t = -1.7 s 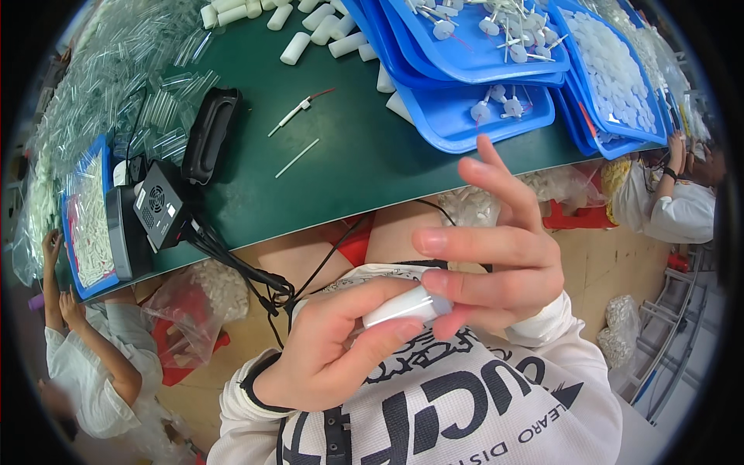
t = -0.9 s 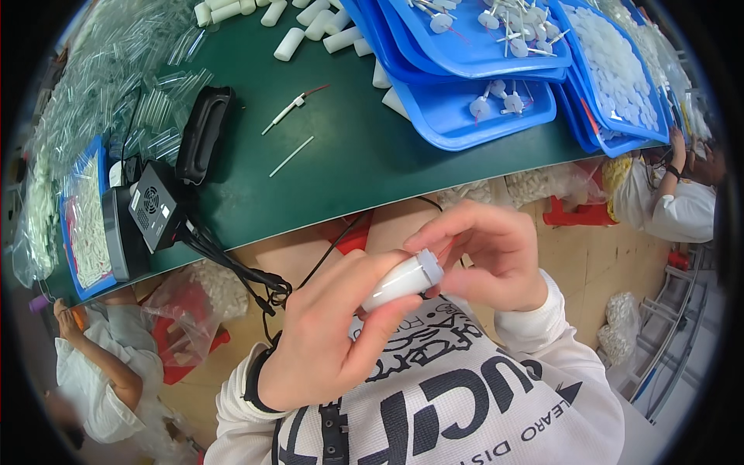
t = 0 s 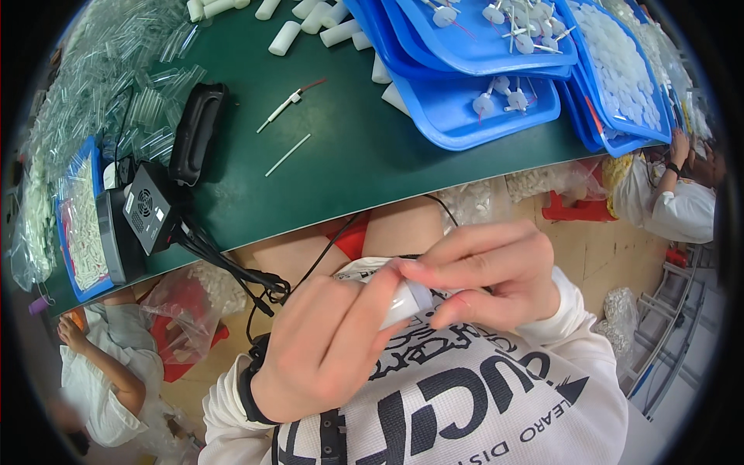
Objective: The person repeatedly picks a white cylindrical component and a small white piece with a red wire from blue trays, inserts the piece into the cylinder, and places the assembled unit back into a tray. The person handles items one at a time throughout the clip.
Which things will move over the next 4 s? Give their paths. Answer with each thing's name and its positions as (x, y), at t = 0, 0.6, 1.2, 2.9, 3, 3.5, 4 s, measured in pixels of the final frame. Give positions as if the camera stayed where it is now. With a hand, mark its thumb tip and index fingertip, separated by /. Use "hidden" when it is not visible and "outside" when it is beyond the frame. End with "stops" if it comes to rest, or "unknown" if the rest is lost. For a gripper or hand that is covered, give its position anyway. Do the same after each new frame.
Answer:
assembled white cylinder in clear tube with cap: (405, 302) (394, 286) (386, 281) (479, 199) (475, 198) hidden hidden
left hand: (394, 314)/(388, 266) (359, 297)/(379, 258) (382, 298)/(373, 263) (271, 124)/(261, 96) (227, 95)/(215, 77) (198, 83)/(175, 72) (232, 29)/(182, 44)
right hand: (426, 317)/(408, 274) (425, 300)/(413, 219) (413, 293)/(411, 267) (489, 208)/(494, 192) (484, 205)/(490, 191) (458, 194)/(466, 180) (493, 26)/(497, 28)

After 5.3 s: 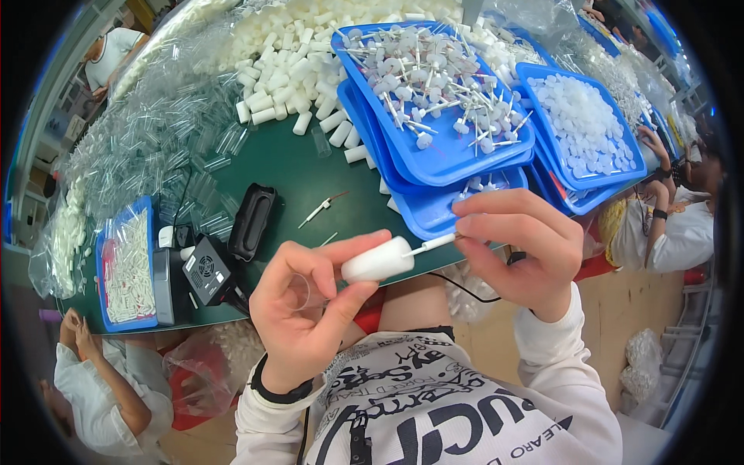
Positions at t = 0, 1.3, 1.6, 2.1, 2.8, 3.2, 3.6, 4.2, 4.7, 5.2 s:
white cylinder: (378, 262) (413, 282) (438, 256) (421, 268) (415, 275) (395, 297) (392, 312) (404, 310) (396, 319) (394, 327)
white cap with stem and red wire: (460, 236) (441, 276) (474, 251) (462, 258) (447, 267) (418, 288) (416, 306) (420, 303) (423, 303) (414, 316)
clear plastic tube: (307, 292) (362, 308) (374, 278) (381, 285) (393, 282) (391, 299) (389, 313) (402, 311) (394, 320) (392, 327)
left hand: (363, 280)/(324, 286) (397, 295)/(378, 297) (393, 283)/(373, 258) (402, 289)/(389, 266) (393, 292)/(390, 265) (403, 304)/(401, 273) (403, 318)/(398, 294) (399, 321)/(410, 301) (411, 328)/(407, 299) (405, 330)/(399, 305)
right hand: (465, 233)/(469, 226) (429, 297)/(427, 259) (447, 266)/(450, 243) (432, 274)/(435, 263) (430, 295)/(431, 258) (426, 301)/(421, 273) (422, 318)/(420, 296) (446, 304)/(430, 270) (437, 312)/(424, 290) (419, 320)/(409, 301)

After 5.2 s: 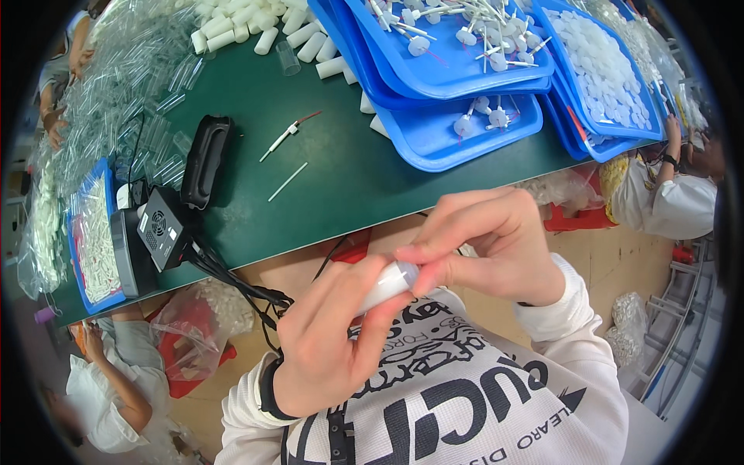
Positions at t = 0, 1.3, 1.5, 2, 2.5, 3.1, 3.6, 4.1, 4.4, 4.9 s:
white cylinder: (381, 287) (385, 293) (389, 296) (389, 288) (395, 301) (396, 305) (387, 262) (397, 256) (479, 218) hidden
white cap with stem and red wire: (408, 273) (420, 280) (418, 281) (404, 262) (423, 292) (418, 294) (427, 249) (436, 247) (495, 217) hidden
clear plastic tube: (379, 289) (385, 293) (389, 296) (389, 288) (395, 301) (396, 305) (384, 263) (396, 256) (478, 218) hidden
left hand: (396, 291)/(387, 259) (397, 299)/(409, 267) (399, 302)/(403, 272) (361, 268)/(418, 281) (406, 311)/(412, 296) (405, 310)/(403, 274) (381, 282)/(336, 257) (391, 270)/(365, 254) (396, 245)/(393, 200) (188, 127)/(170, 128)
right hand: (415, 280)/(401, 254) (433, 334)/(415, 268) (427, 323)/(407, 269) (455, 281)/(413, 202) (434, 312)/(420, 280) (429, 302)/(421, 278) (415, 280)/(430, 239) (424, 271)/(438, 240) (491, 224)/(495, 210) (458, 211)/(466, 199)

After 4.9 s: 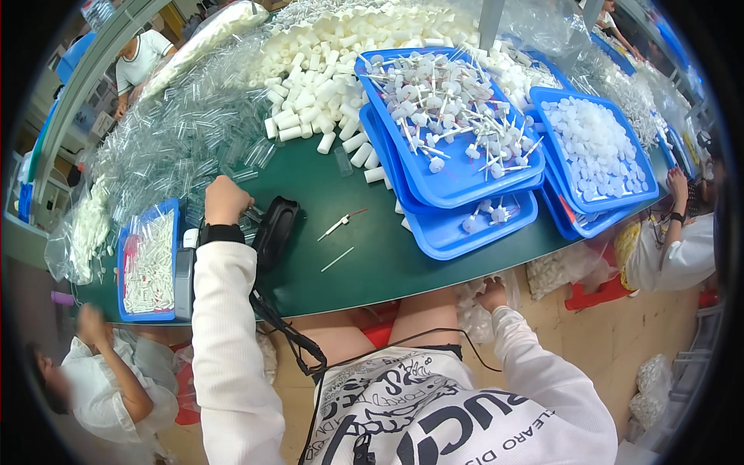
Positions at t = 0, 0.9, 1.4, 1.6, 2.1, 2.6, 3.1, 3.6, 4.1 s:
white cylinder: (325, 143) (318, 140) (316, 129) (355, 233) (387, 276) (387, 277) (392, 287) (407, 300) (396, 297)
white cap with stem and red wire: hidden hidden hidden (488, 121) (475, 243) (460, 248) (442, 251) (440, 291) (431, 287)
clear plastic tube: hidden hidden hidden hidden (342, 296) (340, 315) (342, 317) hidden hidden
left hand: (250, 201)/(235, 197) (320, 151)/(304, 150) (310, 149)/(298, 135) (353, 257)/(341, 225) (390, 295)/(374, 264) (384, 289)/(372, 282) (392, 302)/(378, 288) (385, 317)/(396, 313) (378, 308)/(386, 304)
right hand: (478, 294)/(485, 283) (505, 156)/(501, 150) (442, 139)/(438, 135) (478, 122)/(474, 112) (440, 258)/(452, 208) (428, 266)/(464, 180) (449, 287)/(454, 221) (439, 310)/(439, 276) (441, 293)/(431, 269)

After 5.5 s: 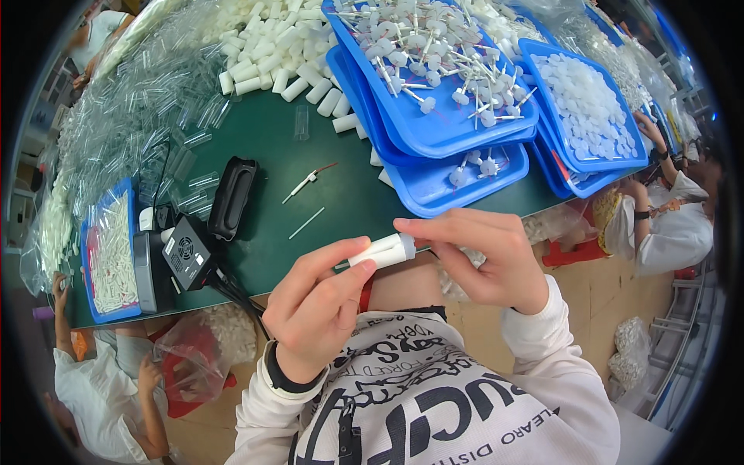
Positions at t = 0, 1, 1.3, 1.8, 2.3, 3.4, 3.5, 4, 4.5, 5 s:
white cylinder: (377, 253) (414, 262) (415, 269) (382, 285) (395, 299) (389, 312) (390, 314) (391, 319) stops
white cap with stem and red wire: (407, 245) (454, 255) (434, 262) (407, 271) (412, 294) (416, 295) (417, 297) (424, 306) stops
clear plastic tube: hidden (362, 277) (377, 282) (377, 287) (393, 300) (389, 313) (389, 315) (389, 320) stops
left hand: (352, 269)/(366, 260) (388, 286)/(380, 251) (386, 291)/(384, 260) (399, 290)/(385, 256) (393, 302)/(397, 275) (398, 321)/(401, 283) (399, 323)/(401, 285) (405, 334)/(414, 299) (404, 324)/(404, 296) (403, 329)/(404, 302)
right hand: (434, 261)/(410, 225) (430, 270)/(432, 241) (428, 278)/(426, 255) (416, 282)/(404, 250) (418, 300)/(406, 279) (434, 299)/(418, 281) (434, 302)/(419, 284) (431, 317)/(426, 296) (431, 338)/(431, 269) (425, 332)/(422, 276)

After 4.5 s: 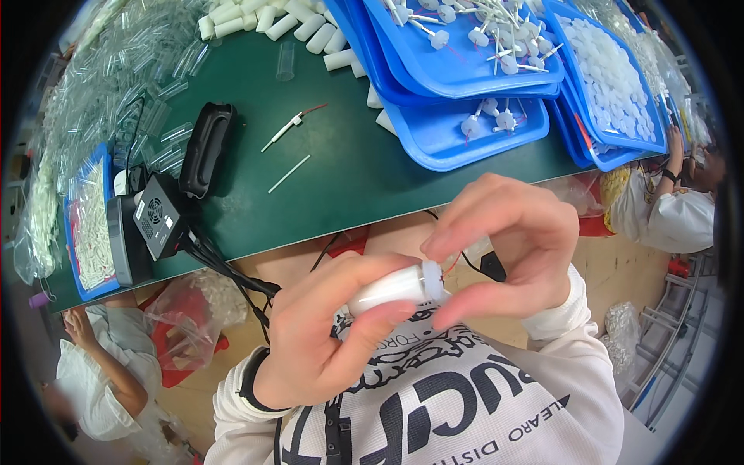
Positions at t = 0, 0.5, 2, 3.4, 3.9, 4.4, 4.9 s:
white cylinder: (387, 292) (387, 298) (380, 285) (465, 203) hidden hidden hidden
white cap with stem and red wire: (432, 280) (431, 288) (418, 276) (494, 196) hidden hidden hidden
clear plastic tube: (385, 293) (385, 299) (380, 285) (462, 204) hidden hidden hidden
white cylinder: (338, 59) (338, 59) (338, 59) (338, 59) (338, 59) (342, 53) (305, 31)
clear plastic tube: (285, 62) (285, 62) (285, 62) (285, 62) (272, 64) (257, 68) (238, 73)
left hand: (404, 301)/(406, 265) (403, 308)/(404, 273) (365, 294)/(390, 271) (424, 245)/(419, 212) (302, 69)/(278, 65) (339, 68)/(322, 53) (287, 66)/(258, 77)
right hand: (438, 322)/(445, 235) (431, 314)/(434, 243) (410, 310)/(433, 181) (487, 211)/(513, 162) (458, 215)/(464, 199) (481, 257)/(473, 252) (443, 56)/(451, 43)

